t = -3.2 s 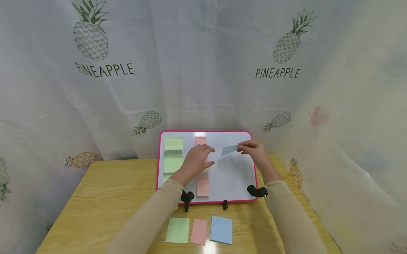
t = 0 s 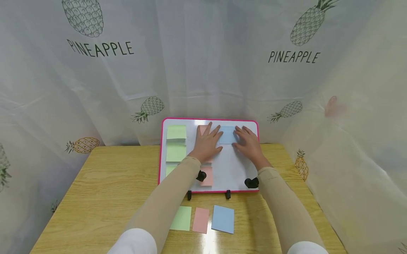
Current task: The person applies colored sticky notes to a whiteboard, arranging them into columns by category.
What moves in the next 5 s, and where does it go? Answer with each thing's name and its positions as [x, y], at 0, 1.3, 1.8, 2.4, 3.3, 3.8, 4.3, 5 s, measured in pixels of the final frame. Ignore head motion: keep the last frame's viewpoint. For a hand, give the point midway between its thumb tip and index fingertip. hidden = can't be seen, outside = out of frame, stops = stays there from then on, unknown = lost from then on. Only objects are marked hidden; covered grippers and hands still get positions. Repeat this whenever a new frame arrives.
left hand: [225, 140] [226, 175] [225, 197] [221, 223] [219, 227] [219, 227] [220, 223] [219, 223]
right hand: [236, 138] [230, 175] [228, 200] [227, 224] [226, 228] [227, 228] [230, 222] [229, 221]

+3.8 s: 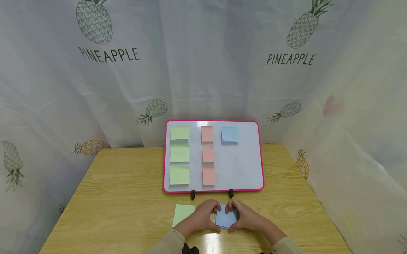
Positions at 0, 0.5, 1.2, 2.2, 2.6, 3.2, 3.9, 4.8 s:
blue sticky note: [226, 216] [227, 214] [228, 213] [231, 204] [232, 202] [233, 198] [234, 189] [234, 174]
left hand: [223, 224] [223, 220] [222, 220] [222, 220] [222, 220] [221, 219] [222, 220] [225, 200]
right hand: [230, 224] [233, 219] [231, 218] [234, 210] [236, 205] [237, 200] [239, 190] [242, 170]

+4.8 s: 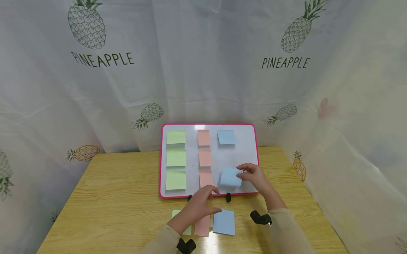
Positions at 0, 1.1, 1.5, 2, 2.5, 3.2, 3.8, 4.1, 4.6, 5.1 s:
blue sticky note: [231, 177] [229, 156] stops
left hand: [222, 205] [217, 166] [219, 164] [224, 162] [226, 162] [227, 164] stops
right hand: [239, 174] [242, 160] [239, 160] [239, 160] [238, 161] [236, 164] [233, 161] [233, 160] [235, 159] [235, 164]

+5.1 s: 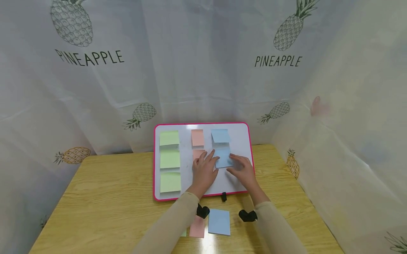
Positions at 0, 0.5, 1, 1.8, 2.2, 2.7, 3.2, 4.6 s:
left hand: [220, 165] [219, 173] [218, 190] [215, 217] [215, 222] stops
right hand: [230, 164] [228, 174] [226, 194] [225, 222] [225, 228] [223, 229] [223, 228] [227, 220]

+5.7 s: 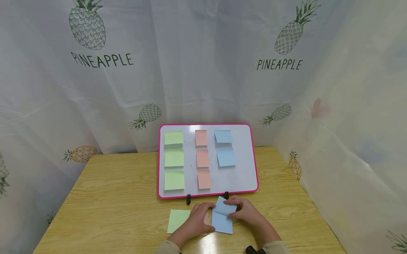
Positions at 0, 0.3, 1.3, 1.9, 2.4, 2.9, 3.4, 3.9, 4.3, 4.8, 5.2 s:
blue sticky note: [225, 207] [225, 205] [227, 200] [230, 196] [232, 192] [231, 187] [231, 179] stops
left hand: [217, 221] [217, 222] [216, 220] [216, 220] [217, 221] [224, 204] [226, 177] [227, 180] [226, 179] [225, 181] [225, 182]
right hand: [227, 213] [228, 210] [232, 204] [235, 199] [239, 193] [240, 187] [242, 182] [239, 184] [238, 184] [236, 185] [233, 185]

